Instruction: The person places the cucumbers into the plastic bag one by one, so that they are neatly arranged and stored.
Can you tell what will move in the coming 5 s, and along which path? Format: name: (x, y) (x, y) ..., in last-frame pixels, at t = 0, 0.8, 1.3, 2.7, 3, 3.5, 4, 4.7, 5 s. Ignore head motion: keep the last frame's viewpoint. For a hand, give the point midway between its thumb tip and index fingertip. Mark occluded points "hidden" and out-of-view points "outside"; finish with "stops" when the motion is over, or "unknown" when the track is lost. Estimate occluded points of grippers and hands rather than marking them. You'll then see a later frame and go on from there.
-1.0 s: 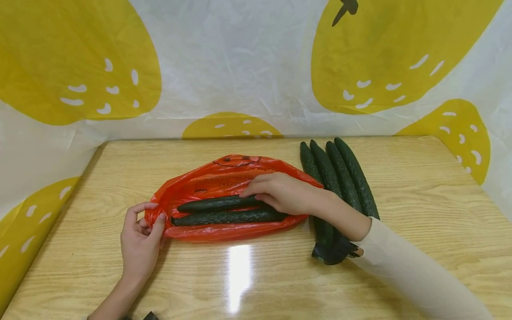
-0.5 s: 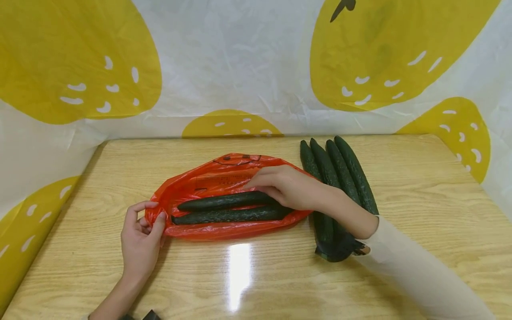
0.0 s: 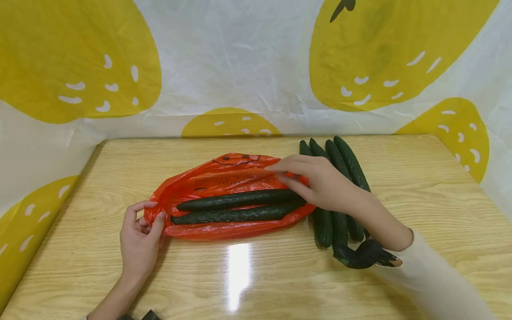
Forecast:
long dark green cucumber: (358, 176) (358, 176) (358, 176) (358, 176) (358, 176) (368, 186) (370, 184) (375, 185) (374, 186)
right hand: (280, 179) (334, 167) (367, 166) (371, 176) stops

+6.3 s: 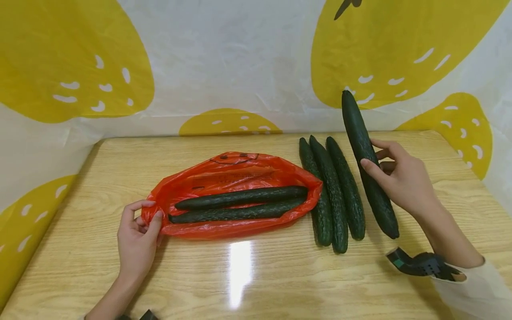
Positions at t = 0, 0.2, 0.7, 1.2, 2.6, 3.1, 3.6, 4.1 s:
long dark green cucumber: (367, 164) (360, 159) (344, 140) (318, 129) (235, 139) (231, 147) (234, 159) (239, 170)
right hand: (372, 152) (365, 147) (352, 135) (327, 127) (241, 141) (237, 150) (241, 160) (247, 174)

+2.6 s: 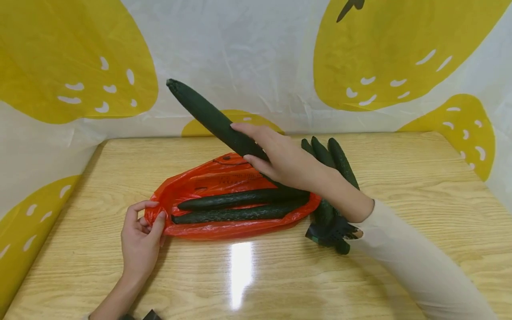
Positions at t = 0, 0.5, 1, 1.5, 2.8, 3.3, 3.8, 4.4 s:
long dark green cucumber: (238, 140) (234, 147) (237, 160) (242, 171) (241, 186) stops
right hand: (244, 142) (240, 150) (244, 160) (250, 175) (247, 186) stops

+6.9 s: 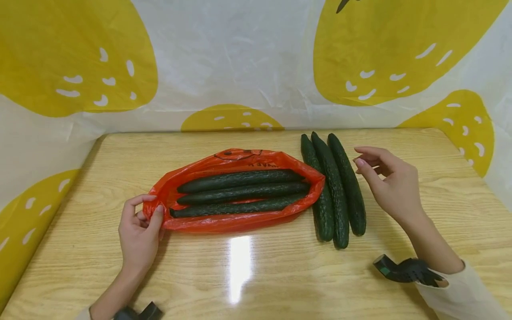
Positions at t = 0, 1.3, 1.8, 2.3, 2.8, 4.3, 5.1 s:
shorter dark green cucumber: (350, 182) (350, 182) (352, 180) (353, 180) (357, 180) (356, 153) (334, 136)
right hand: (363, 156) (354, 167) (353, 169) (357, 168) (358, 166) (355, 146) (335, 135)

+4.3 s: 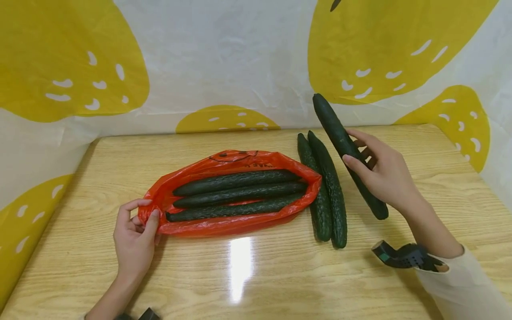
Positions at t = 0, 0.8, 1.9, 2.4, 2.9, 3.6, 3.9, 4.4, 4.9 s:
shorter dark green cucumber: (350, 156) (326, 141) (245, 146) (238, 164) (235, 188) (236, 207) stops
right hand: (351, 145) (330, 135) (250, 148) (243, 167) (242, 192) (239, 206) (243, 201) (247, 203) (248, 204)

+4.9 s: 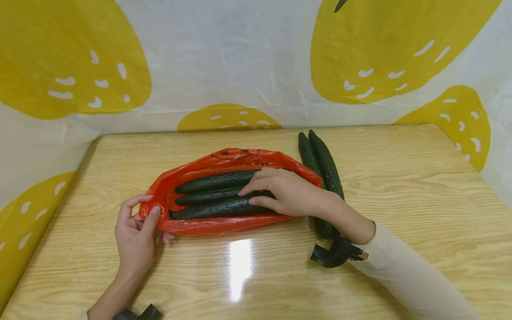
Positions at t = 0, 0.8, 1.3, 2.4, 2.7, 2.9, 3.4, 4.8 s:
right hand: (249, 201) (251, 201) (254, 195) (338, 165) (347, 171) (345, 175) (340, 177) (341, 175)

